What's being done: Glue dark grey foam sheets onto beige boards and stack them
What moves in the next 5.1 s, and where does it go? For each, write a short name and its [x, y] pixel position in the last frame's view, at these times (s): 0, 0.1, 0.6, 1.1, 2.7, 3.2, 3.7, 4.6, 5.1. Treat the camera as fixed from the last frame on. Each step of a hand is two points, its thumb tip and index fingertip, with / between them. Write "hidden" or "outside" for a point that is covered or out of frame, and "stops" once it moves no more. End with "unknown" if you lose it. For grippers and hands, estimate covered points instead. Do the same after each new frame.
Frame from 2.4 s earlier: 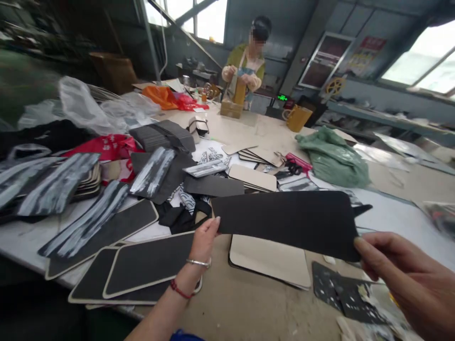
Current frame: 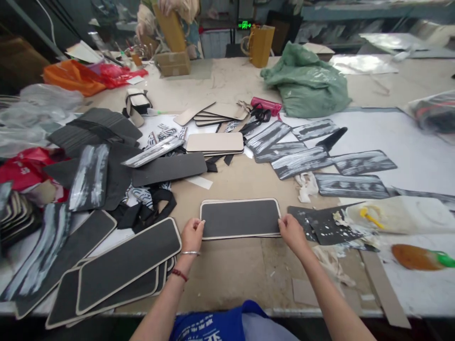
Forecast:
dark grey foam sheet: [240, 218] [239, 217] [238, 218] [243, 218] [241, 225] [243, 221] [245, 218] [249, 224] [236, 227]
beige board: [240, 218] [240, 218] [240, 218] [240, 218] [240, 218] [240, 218] [240, 218] [247, 222] [230, 226]
left hand: [203, 221]/[202, 226] [203, 221]/[202, 226] [203, 222]/[202, 226] [200, 222]/[195, 219] [244, 222]/[241, 203] [219, 226]/[215, 207] [206, 219]/[202, 208] [211, 217]/[201, 205] [224, 265]/[226, 249]
right hand: [280, 220]/[282, 223] [280, 220]/[282, 223] [281, 219]/[282, 224] [280, 219]/[282, 224] [255, 210]/[258, 194] unknown

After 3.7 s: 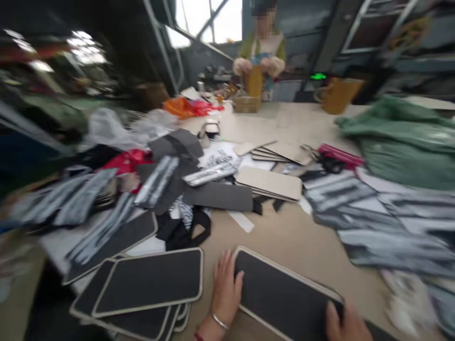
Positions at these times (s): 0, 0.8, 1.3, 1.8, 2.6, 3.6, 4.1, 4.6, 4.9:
dark grey foam sheet: [284, 299] [298, 324] [263, 323] [220, 322] [123, 285] [161, 285] stops
beige board: [284, 299] [295, 321] [266, 320] [226, 319] [131, 285] [161, 285] stops
dark grey foam sheet: [211, 174] [211, 174] [211, 174] [211, 174] [211, 174] [211, 174] [211, 176] [226, 180] [244, 214]
left hand: [237, 277]/[236, 257] [244, 278]/[237, 254] outside [161, 284]/[172, 275] [103, 276]/[111, 277] [182, 188]/[188, 188] [187, 183]/[192, 184] [194, 167]/[197, 167] [202, 208]/[205, 197]
right hand: [299, 270]/[305, 263] outside unknown

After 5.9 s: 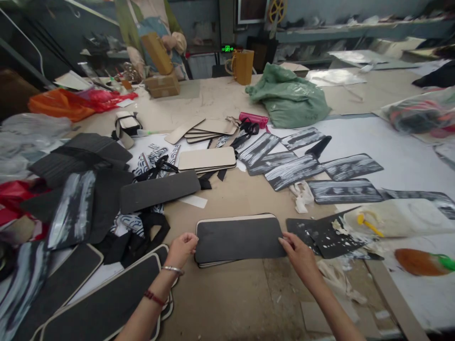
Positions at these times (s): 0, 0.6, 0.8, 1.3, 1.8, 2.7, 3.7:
left hand: [199, 237]/[195, 242] [198, 236]/[199, 240] [199, 237]/[199, 240] [197, 239]/[198, 240] [195, 240]/[198, 241] [197, 240]/[207, 226] [201, 240]/[216, 232]

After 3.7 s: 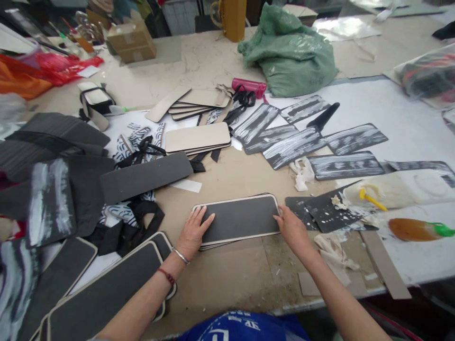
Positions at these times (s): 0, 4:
right hand: [277, 216]/[278, 208] [377, 227]/[372, 223]

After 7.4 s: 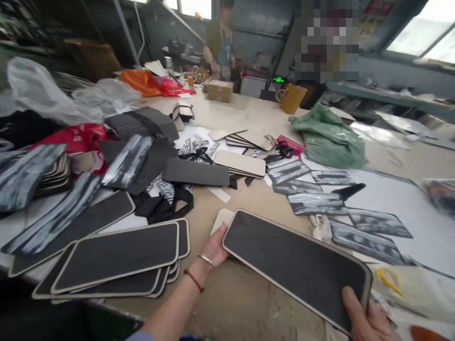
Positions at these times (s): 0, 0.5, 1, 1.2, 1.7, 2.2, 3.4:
dark grey foam sheet: [293, 266] [254, 258] [172, 259] [148, 259] [130, 257] [125, 258] [114, 258]
beige board: [293, 266] [254, 258] [172, 259] [148, 259] [130, 257] [125, 258] [114, 258]
left hand: [227, 224]/[235, 226] [216, 242]/[214, 236] [121, 265]/[121, 262] [88, 273]/[89, 269] [66, 277]/[67, 270] [66, 271]/[67, 266] [40, 269]/[50, 266]
right hand: [340, 293]/[336, 283] [306, 271]/[294, 266] [221, 249]/[219, 253] [196, 242]/[198, 252] [180, 237]/[181, 250] [177, 240]/[179, 248] [163, 239]/[167, 245]

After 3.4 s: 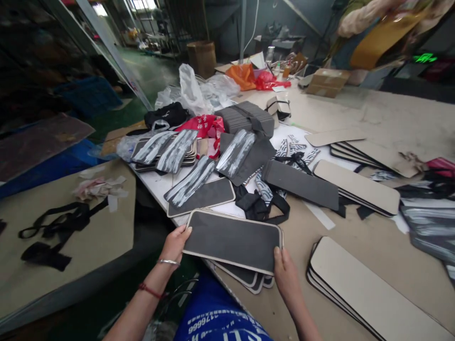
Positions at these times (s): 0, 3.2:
dark grey foam sheet: [232, 242] [292, 245]
beige board: [232, 242] [292, 245]
right hand: [276, 249]/[272, 253] outside

